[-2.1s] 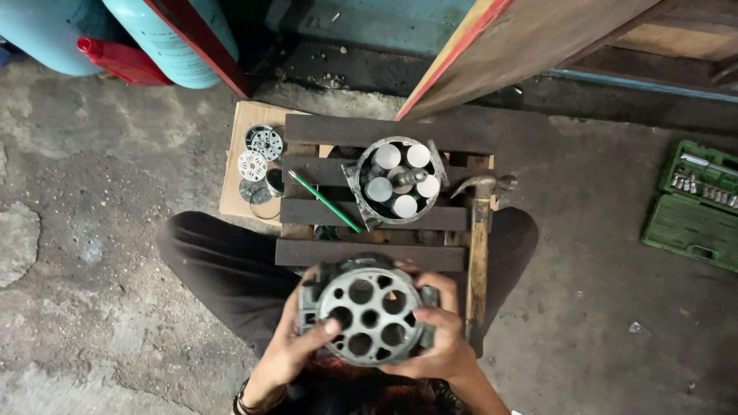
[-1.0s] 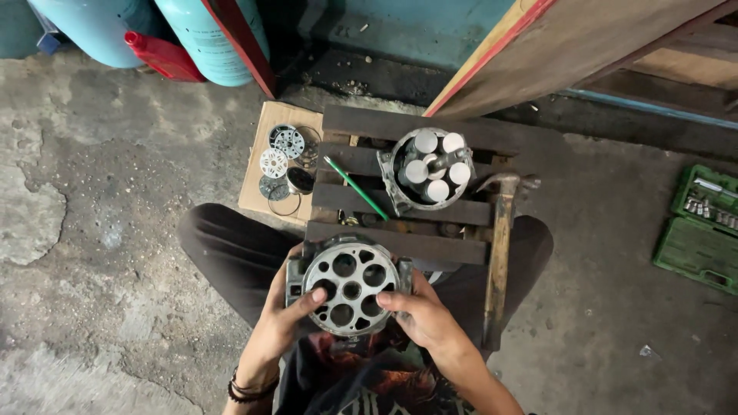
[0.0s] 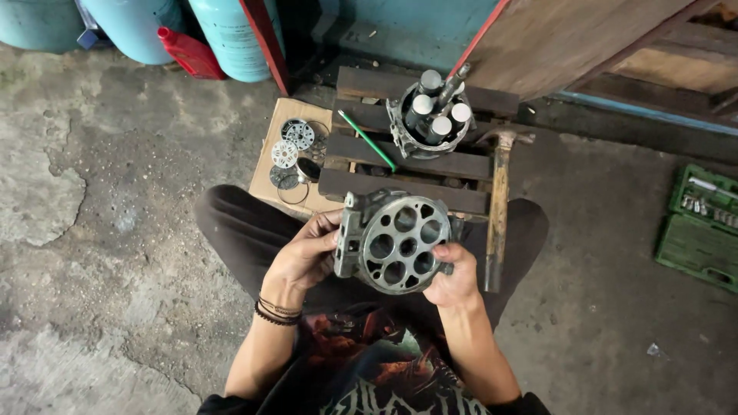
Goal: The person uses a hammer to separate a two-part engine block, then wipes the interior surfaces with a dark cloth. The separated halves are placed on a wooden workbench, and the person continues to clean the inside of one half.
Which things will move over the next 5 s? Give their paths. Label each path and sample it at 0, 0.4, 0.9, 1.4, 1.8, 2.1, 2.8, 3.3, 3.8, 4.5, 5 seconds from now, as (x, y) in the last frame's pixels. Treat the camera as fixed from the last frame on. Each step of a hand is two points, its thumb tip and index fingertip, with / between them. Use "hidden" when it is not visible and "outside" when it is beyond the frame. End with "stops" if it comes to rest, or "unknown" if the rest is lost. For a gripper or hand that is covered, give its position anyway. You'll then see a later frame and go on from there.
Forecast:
hollow metal block half with round bores: (398, 242) (400, 242) (408, 207) (390, 231) (389, 218) (393, 224) (387, 218) (324, 192) (194, 165) (69, 104) (239, 167)
left hand: (343, 233)/(366, 221) (342, 230)/(356, 224) (329, 207)/(322, 200) (294, 215)/(338, 173) (314, 207)/(352, 219) (329, 227)/(367, 224) (324, 240)/(355, 212) (249, 186)/(287, 166) (201, 187)/(246, 172) (172, 167)/(198, 160) (264, 184)/(275, 186)
right hand: (435, 247)/(410, 224) (429, 256)/(404, 235) (436, 229)/(423, 203) (394, 287)/(410, 263) (386, 277)/(393, 254) (410, 273)/(404, 267) (444, 271)/(449, 263) (466, 258)/(451, 268) (372, 238)/(375, 225) (353, 228)/(356, 210) (362, 191)/(367, 178)

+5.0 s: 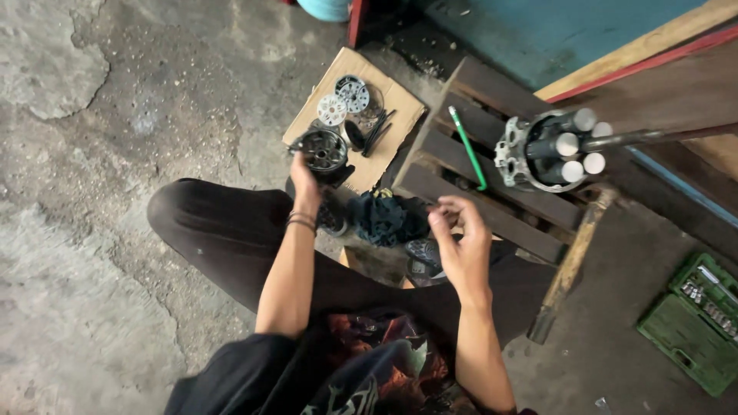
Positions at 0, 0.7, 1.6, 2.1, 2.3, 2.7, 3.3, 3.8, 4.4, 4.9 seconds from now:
hollow metal block half with round bores: (321, 152) (349, 174) (350, 162) (350, 167) (354, 168) (390, 176) hidden hidden hidden hidden
metal block half with pistons and shaft: (544, 153) (544, 153) (544, 153) (544, 153) (544, 153) (544, 153) (544, 153) (537, 162) (522, 158) (527, 161)
left hand: (304, 150)/(312, 153) (352, 178)/(348, 189) (350, 176)/(342, 189) (350, 201)/(342, 186) (328, 166)/(324, 173) (289, 100)/(286, 103) (558, 212)/(541, 123) (544, 214)/(548, 112) (532, 189)/(537, 115) (537, 189)/(542, 118)
right hand: (432, 215)/(440, 202) (362, 216)/(365, 204) (353, 229)/(355, 213) (371, 236)/(372, 217) (402, 251)/(403, 231) (490, 258)/(479, 255) (524, 283)/(521, 272) (520, 289)/(516, 277) (499, 289)/(493, 277) (487, 295)/(480, 285)

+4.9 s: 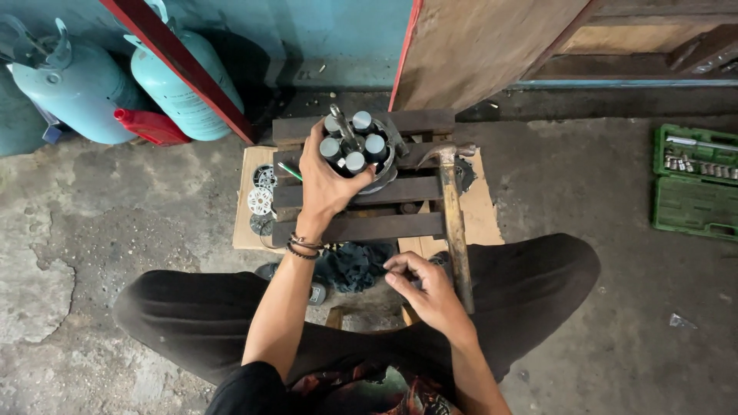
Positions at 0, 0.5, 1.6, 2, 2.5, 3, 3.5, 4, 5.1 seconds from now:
metal block half with pistons and shaft: (359, 151) (346, 140) (327, 115) (326, 117) (328, 118) (334, 127) (335, 132) (342, 142) (358, 161)
left hand: (374, 169)/(335, 117) (351, 149)/(318, 110) (321, 91)/(310, 97) (320, 90)/(313, 99) (322, 93)/(313, 99) (328, 110)/(320, 110) (327, 117)/(313, 115) (337, 140)/(317, 112) (366, 190)/(342, 120)

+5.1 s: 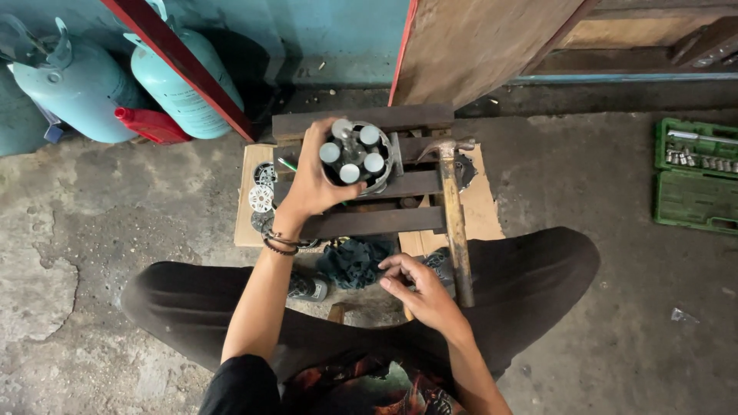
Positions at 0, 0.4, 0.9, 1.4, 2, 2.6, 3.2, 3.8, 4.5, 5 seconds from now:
metal block half with pistons and shaft: (359, 158) (360, 158) (351, 155) (339, 153) (345, 154) (346, 153) (345, 153) (342, 155) (353, 155) (374, 147)
left hand: (367, 187)/(343, 117) (371, 193)/(343, 116) (374, 198)/(338, 123) (365, 188)/(329, 116) (362, 196)/(321, 116) (355, 198)/(325, 128) (355, 195)/(324, 139) (358, 196)/(327, 137) (365, 195)/(314, 118) (370, 200)/(332, 117)
right hand: (382, 282)/(379, 267) (386, 267)/(379, 251) (346, 144)/(352, 120) (332, 120)/(357, 140) (351, 128)/(356, 136) (350, 141)/(353, 136) (375, 131)/(373, 137) (349, 139)/(352, 138) (391, 121)/(381, 131) (443, 91)/(424, 102)

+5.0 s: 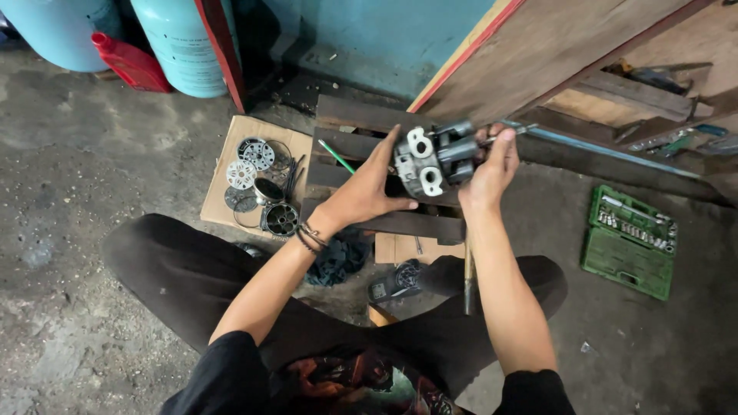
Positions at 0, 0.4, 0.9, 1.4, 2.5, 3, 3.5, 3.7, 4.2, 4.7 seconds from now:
metal block half with pistons and shaft: (434, 160) (443, 150) (418, 140) (413, 147) (411, 152) stops
left hand: (417, 208)/(399, 122) (422, 195)/(401, 119) (405, 200)/(389, 110) (402, 195)/(395, 114) (403, 197)/(380, 110) (407, 200)/(379, 113) (406, 197)/(378, 128) stops
right hand: (514, 130)/(490, 134) (516, 127)/(496, 130) (480, 123)/(452, 120) (465, 118)/(445, 121) (442, 116)/(437, 126) (443, 117)/(437, 125) (446, 117)/(441, 124) (445, 116)/(442, 126) (463, 129)/(466, 113) (437, 156)/(439, 133)

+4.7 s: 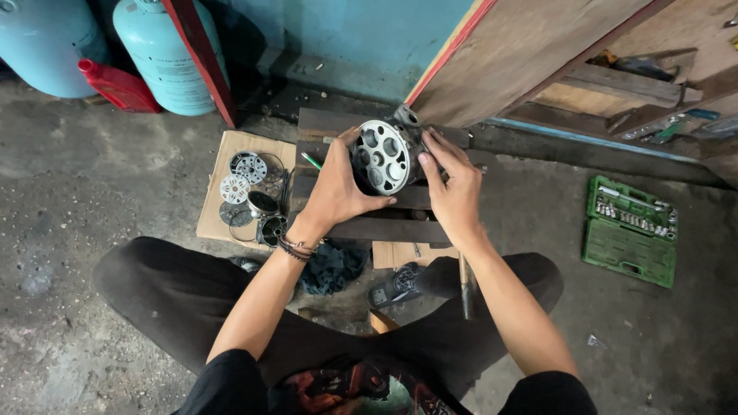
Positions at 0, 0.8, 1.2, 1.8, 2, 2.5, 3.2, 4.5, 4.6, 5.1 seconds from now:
left hand: (393, 202)/(359, 133) (394, 203)/(360, 133) (394, 206)/(358, 132) (406, 210)/(362, 125) (413, 210)/(368, 125) (411, 201)/(367, 125) (410, 199)/(358, 123) (420, 190)/(377, 117) stops
right hand: (421, 155)/(421, 132) (423, 163)/(429, 144) (423, 168)/(434, 142) (461, 197)/(471, 180) (442, 211)/(450, 195) (440, 211)/(444, 195) (438, 213)/(444, 194) (434, 219)/(444, 194) stops

